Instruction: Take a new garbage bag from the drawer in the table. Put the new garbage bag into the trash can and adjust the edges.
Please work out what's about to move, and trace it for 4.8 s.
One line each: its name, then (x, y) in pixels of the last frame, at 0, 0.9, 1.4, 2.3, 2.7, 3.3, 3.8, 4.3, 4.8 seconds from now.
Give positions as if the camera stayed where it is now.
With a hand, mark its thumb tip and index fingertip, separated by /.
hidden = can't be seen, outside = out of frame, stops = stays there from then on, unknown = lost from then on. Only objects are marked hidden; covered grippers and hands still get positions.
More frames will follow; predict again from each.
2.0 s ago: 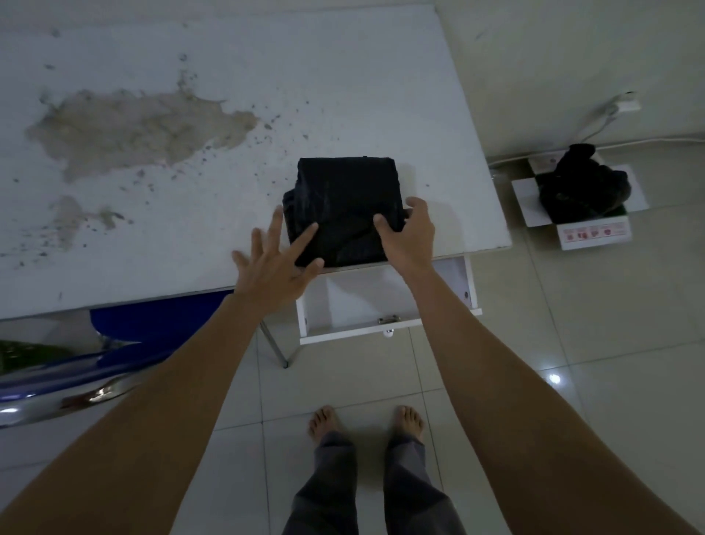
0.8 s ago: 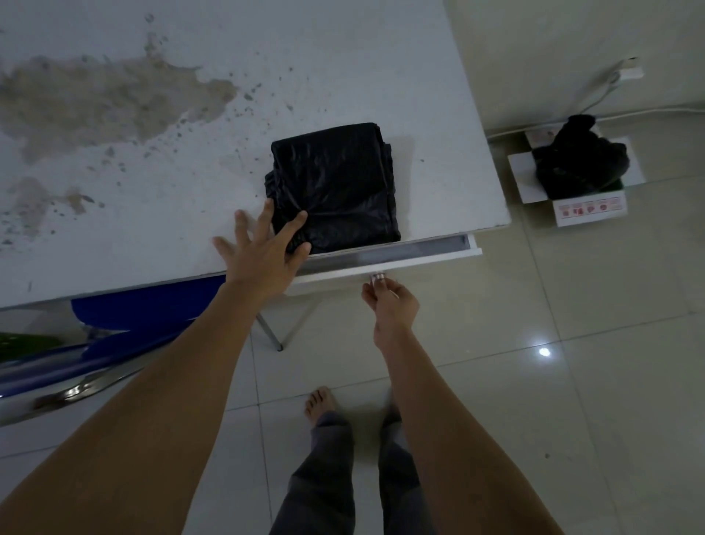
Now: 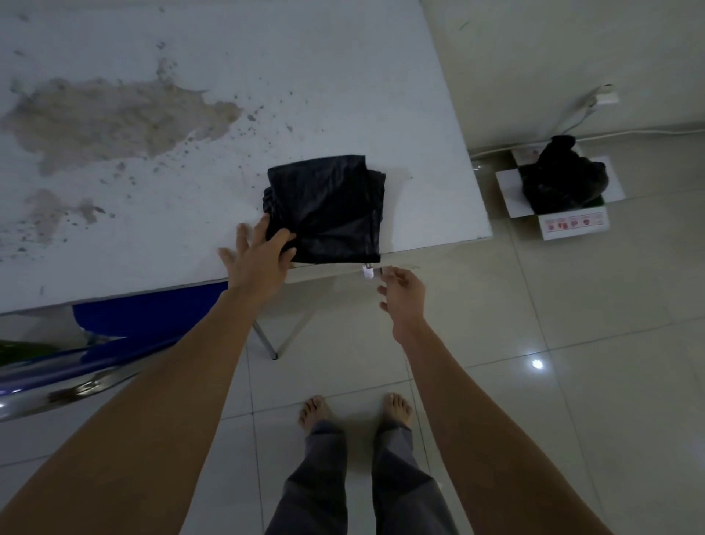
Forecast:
black garbage bag: (326, 211) (172, 272) outside outside outside outside outside outside outside
left hand: (291, 248)/(290, 238) (64, 335)/(122, 304) outside outside outside outside outside outside outside
right hand: (389, 276)/(383, 273) (264, 286)/(233, 241) outside outside outside outside outside outside outside

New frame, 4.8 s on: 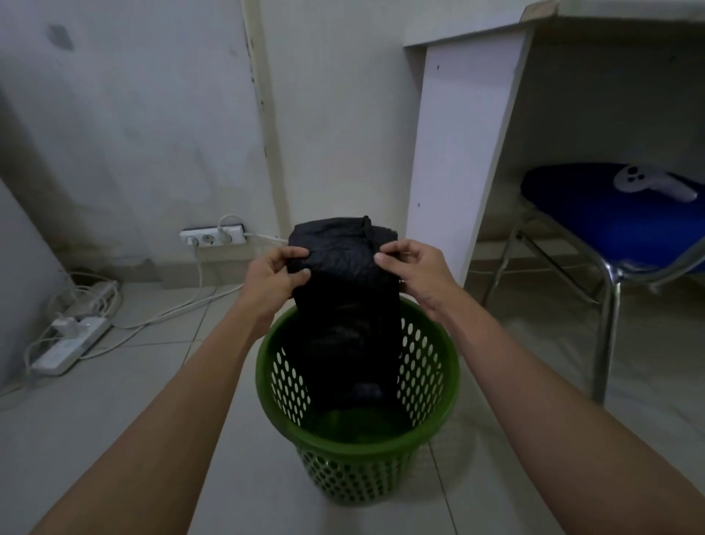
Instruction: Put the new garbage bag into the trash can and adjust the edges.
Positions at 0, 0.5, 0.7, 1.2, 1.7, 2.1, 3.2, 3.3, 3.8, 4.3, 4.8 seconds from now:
black garbage bag: (345, 300) (359, 305) (364, 311) (367, 307) (363, 326) (370, 301) (364, 324) (364, 324) (362, 325) (366, 350) (346, 340)
left hand: (308, 275)/(308, 258) (329, 266)/(320, 249) (338, 221)/(339, 243) (328, 241)/(332, 243) (357, 266)/(345, 260) (324, 264)/(310, 250) (353, 290)/(336, 298) (343, 284)/(330, 295) (271, 299)/(269, 278) (332, 301)/(331, 293) (278, 320)/(257, 321)
right hand: (376, 258)/(380, 252) (392, 233)/(392, 231) (393, 242)/(395, 237) (401, 235)/(400, 232) (360, 234)/(359, 260) (396, 251)/(384, 232) (369, 290)/(410, 254) (389, 290)/(415, 248) (441, 297)/(460, 289) (361, 303)/(371, 300) (367, 312)/(378, 296)

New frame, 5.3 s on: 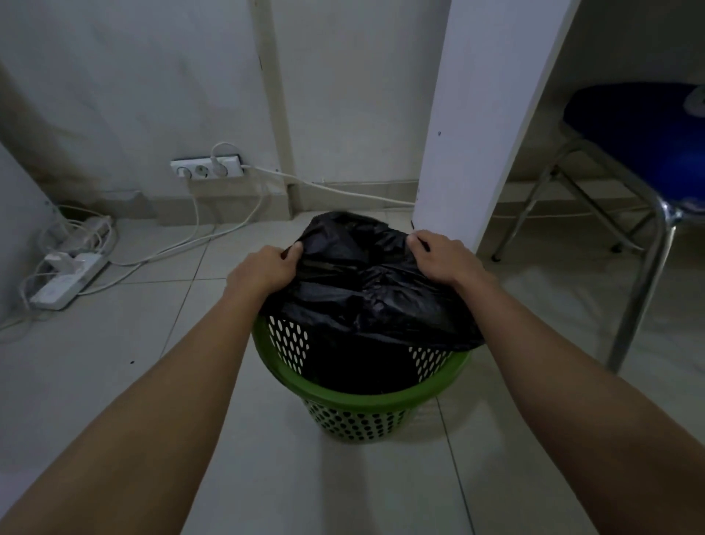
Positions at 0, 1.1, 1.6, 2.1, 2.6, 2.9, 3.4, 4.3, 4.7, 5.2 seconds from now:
black garbage bag: (363, 292) (371, 323) (358, 331) (366, 332) (362, 335) (362, 332) (359, 329) (393, 317) (387, 318) (372, 281)
green perforated trash can: (359, 349) (359, 349) (359, 349) (359, 349) (363, 340) (362, 337) (362, 336) (394, 329) (388, 328) (372, 292)
left hand: (300, 241)/(283, 260) (347, 410)/(329, 409) (310, 443)/(297, 444) (363, 308)/(367, 281) (369, 305)/(365, 292) (300, 343)/(304, 309) (324, 290)/(320, 285) (316, 245)/(302, 260) (304, 246)/(290, 261) (278, 293)/(275, 305)
right hand: (411, 234)/(409, 240) (405, 414)/(435, 393) (416, 452)/(451, 445) (393, 306)/(397, 299) (371, 294)/(385, 296) (429, 327)/(445, 328) (361, 335)/(362, 316) (368, 369)/(390, 338) (375, 373)/(393, 347) (322, 392)/(329, 332)

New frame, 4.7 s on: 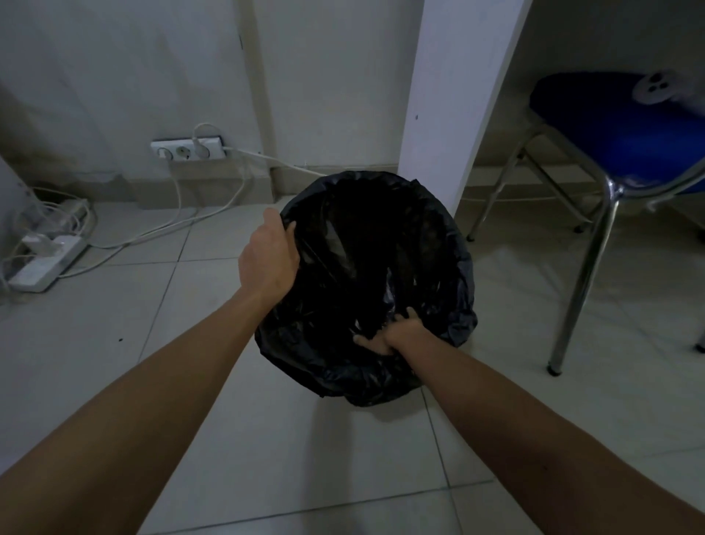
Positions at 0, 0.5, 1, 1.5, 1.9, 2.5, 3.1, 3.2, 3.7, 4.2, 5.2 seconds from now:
black garbage bag: (368, 287) (353, 252) (350, 248) (368, 269) (379, 275) (360, 242) (352, 253) (351, 254) (379, 279) stops
green perforated trash can: (368, 291) (355, 260) (352, 258) (369, 277) (373, 283) (356, 255) (357, 268) (355, 269) (393, 295) (393, 285) (384, 291)
left hand: (290, 218)/(277, 232) (266, 263)/(263, 276) (278, 214)/(241, 195) (276, 257)/(271, 265) (287, 264)/(282, 274) (287, 274)/(279, 281) (302, 222)/(257, 180) (291, 220)/(256, 186) (287, 254)/(282, 254) (295, 269)/(288, 268) (290, 267)/(283, 267)
right hand: (357, 338)/(374, 316) (309, 350)/(314, 301) (380, 320)/(336, 316) (368, 289)/(377, 270) (328, 314)/(334, 303) (312, 344)/(308, 298) (401, 326)/(361, 318) (403, 328)/(369, 316) (368, 296)/(374, 286) (306, 296)/(312, 296) (355, 290)/(362, 290)

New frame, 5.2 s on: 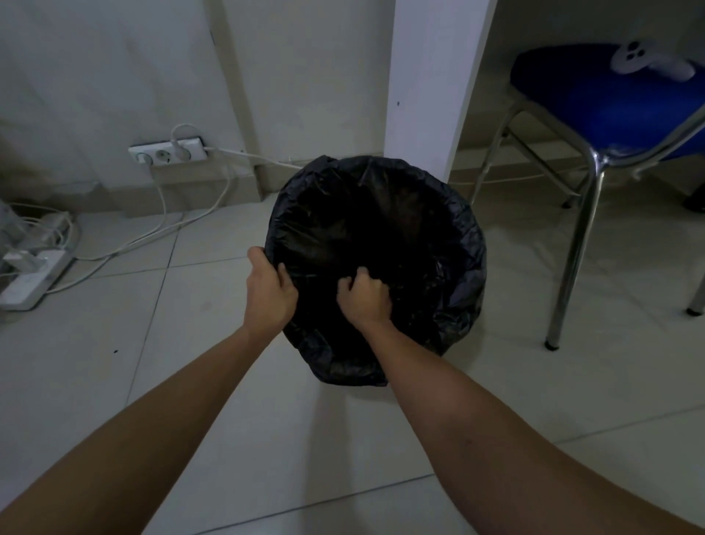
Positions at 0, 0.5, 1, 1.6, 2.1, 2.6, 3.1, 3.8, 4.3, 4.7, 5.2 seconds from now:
black garbage bag: (376, 267) (384, 268) (380, 264) (391, 267) (374, 236) (344, 223) (342, 225) (336, 226) stops
green perforated trash can: (374, 274) (382, 274) (379, 271) (389, 275) (370, 257) (344, 257) (347, 255) (338, 252) stops
left hand: (281, 262)/(274, 263) (289, 264)/(283, 265) (286, 261)/(280, 263) (296, 254)/(289, 255) (285, 225)/(277, 224) (253, 212)/(247, 242) (321, 283)/(300, 276) (319, 282)/(308, 283) (339, 282)/(339, 270) (353, 287)/(351, 285) (352, 281)/(352, 281)
right hand: (349, 281)/(356, 281) (337, 284)/(347, 274) (359, 277)/(365, 284) (318, 260)/(329, 250) (301, 249)/(326, 281) (299, 260)/(321, 263) (413, 239)/(415, 245) (382, 270)/(383, 268) (370, 265)/(355, 265) (359, 271)/(352, 270) (354, 286)/(368, 286)

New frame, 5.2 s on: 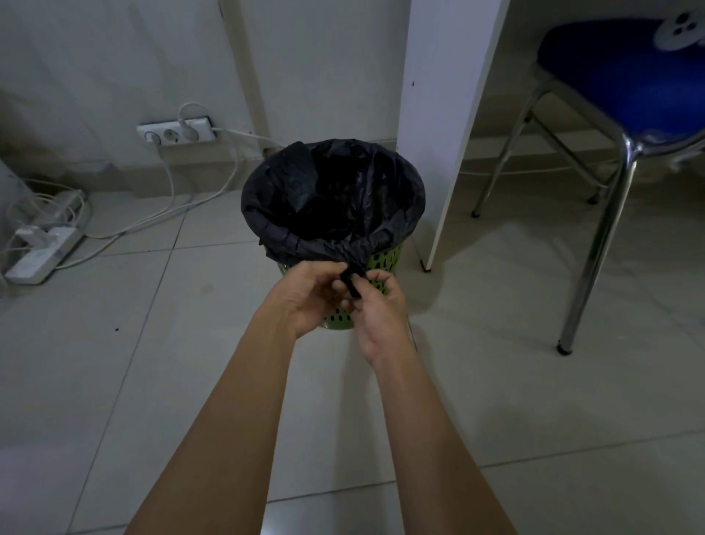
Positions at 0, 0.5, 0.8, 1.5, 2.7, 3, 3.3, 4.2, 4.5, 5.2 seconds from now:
black garbage bag: (333, 206) (332, 207) (333, 207) (332, 203) (327, 200) (320, 196) (320, 201) (288, 209) stops
green perforated trash can: (335, 237) (335, 237) (335, 237) (335, 237) (328, 238) (323, 237) (321, 240) (295, 247) (288, 247) (290, 243)
left hand: (347, 270)/(347, 271) (350, 264)/(334, 260) (347, 271)/(345, 267) (328, 235)/(335, 258) (310, 243)/(298, 241) (278, 232)/(287, 241) (281, 245)/(277, 245) (231, 239)/(238, 245) (227, 229)/(228, 260) (259, 272)/(261, 259)
right hand: (350, 276)/(364, 277) (349, 290)/(345, 270) (349, 269)/(349, 281) (344, 264)/(343, 267) (338, 233)/(343, 253) (320, 244)/(324, 247) (333, 232)/(335, 250) (352, 257)/(363, 247) (345, 258)/(349, 246) (355, 256)/(359, 244)

